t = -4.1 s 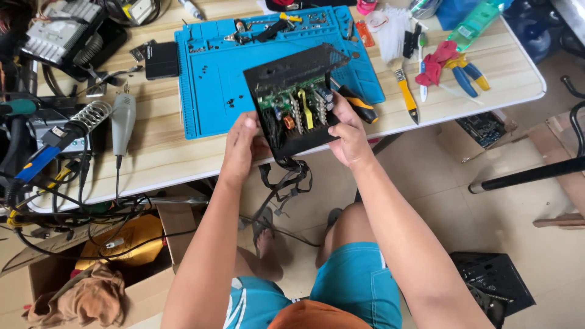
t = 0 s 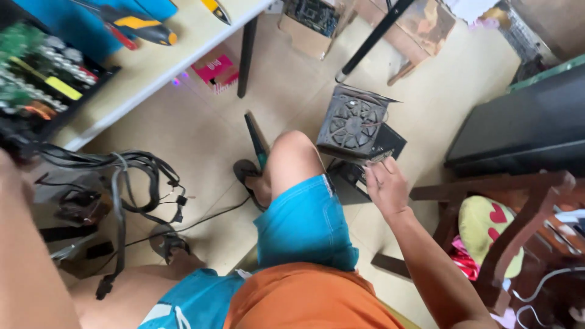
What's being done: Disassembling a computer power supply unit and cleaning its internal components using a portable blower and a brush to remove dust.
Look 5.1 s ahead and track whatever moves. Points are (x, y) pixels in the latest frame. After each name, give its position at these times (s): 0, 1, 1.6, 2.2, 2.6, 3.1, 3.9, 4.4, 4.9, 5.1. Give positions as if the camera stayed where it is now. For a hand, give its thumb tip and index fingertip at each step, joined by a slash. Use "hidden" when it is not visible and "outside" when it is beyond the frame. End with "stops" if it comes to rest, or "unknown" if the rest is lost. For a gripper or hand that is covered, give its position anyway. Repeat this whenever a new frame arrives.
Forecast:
power supply unit with circuit board and cables: hidden (47, 83) (5, 92) (41, 120) (45, 113) (47, 94) (27, 96) (133, 164) (213, 171) (202, 173)
black power supply cover with fan grille: (355, 123) (217, 137) (96, 40) outside outside (19, 62) (26, 82) (129, 161) (216, 164) (204, 169)
right hand: (367, 168)/(367, 166) (240, 62)/(231, 69) outside (76, 28)/(61, 27) (79, 23)/(73, 29) (67, 49)/(97, 43) (59, 73)/(91, 59) (178, 158)/(175, 105) (243, 156)/(220, 161) (230, 157)/(213, 162)

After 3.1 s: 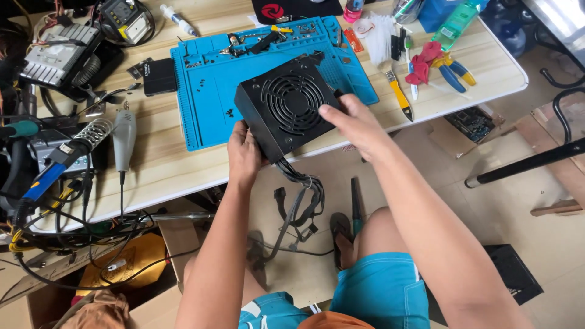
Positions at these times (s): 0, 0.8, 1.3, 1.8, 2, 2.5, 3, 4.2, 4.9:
power supply unit with circuit board and cables: (285, 123) (291, 126) (321, 190) (339, 216) (329, 213) (318, 214) (311, 217) (297, 220) (298, 220)
black power supply cover with fan grille: (291, 104) (295, 119) (320, 187) (345, 211) (332, 210) (319, 211) (310, 216) (294, 218) (295, 219)
left hand: (250, 125)/(260, 123) (299, 150)/(236, 116) (311, 213)/(267, 179) (276, 174)/(275, 163) (242, 129)/(253, 104) (225, 121)/(238, 100) (222, 119)/(225, 116) (217, 129)/(223, 129) (197, 123)/(200, 119)
right hand: (323, 107)/(332, 105) (319, 121)/(326, 114) (354, 201)/(364, 162) (371, 216)/(348, 210) (358, 211)/(340, 208) (343, 212)/(326, 206) (329, 213)/(322, 203) (318, 216)/(317, 208) (314, 215)/(321, 207)

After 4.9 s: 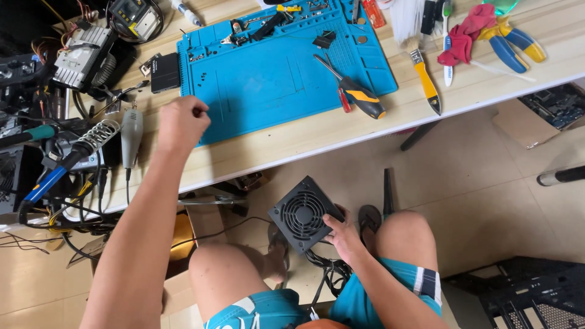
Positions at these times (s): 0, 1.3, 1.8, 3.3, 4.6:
power supply unit with circuit board and cables: (306, 217) (304, 215) (303, 216) (299, 217) (294, 219)
black power supply cover with fan grille: (303, 215) (301, 214) (300, 215) (295, 217) (290, 218)
left hand: (204, 116)/(207, 112) (190, 68)/(199, 66) (193, 67)/(195, 64) (193, 87)/(198, 87) (192, 90)/(201, 91)
right hand: (321, 213)/(335, 203) (321, 215)/(329, 203) (320, 214)/(329, 203) (314, 217)/(325, 204) (308, 217)/(319, 204)

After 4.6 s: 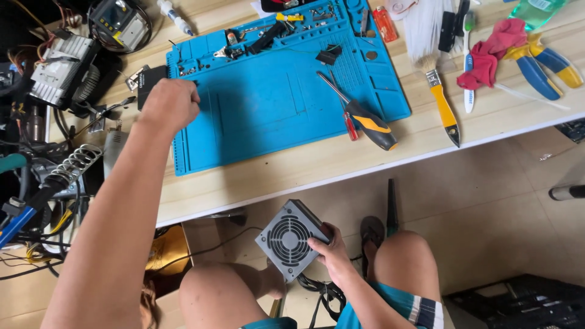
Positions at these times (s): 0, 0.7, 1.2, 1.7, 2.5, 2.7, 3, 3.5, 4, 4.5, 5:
left hand: (185, 103)/(196, 104) (192, 105)/(190, 110) (192, 71)/(198, 77) (197, 43)/(206, 47) (302, 7)/(306, 12) (294, 13)/(298, 19) (300, 10)/(304, 16) (292, 11)/(298, 18) (241, 14)/(249, 16) (192, 83)/(192, 75) (172, 80)/(179, 79)

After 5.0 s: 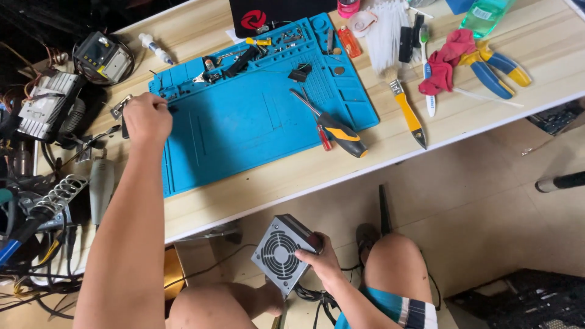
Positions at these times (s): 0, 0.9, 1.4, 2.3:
left hand: (157, 104)/(164, 103) (172, 111)/(183, 110) (192, 83)/(201, 83) (270, 29)/(272, 26)

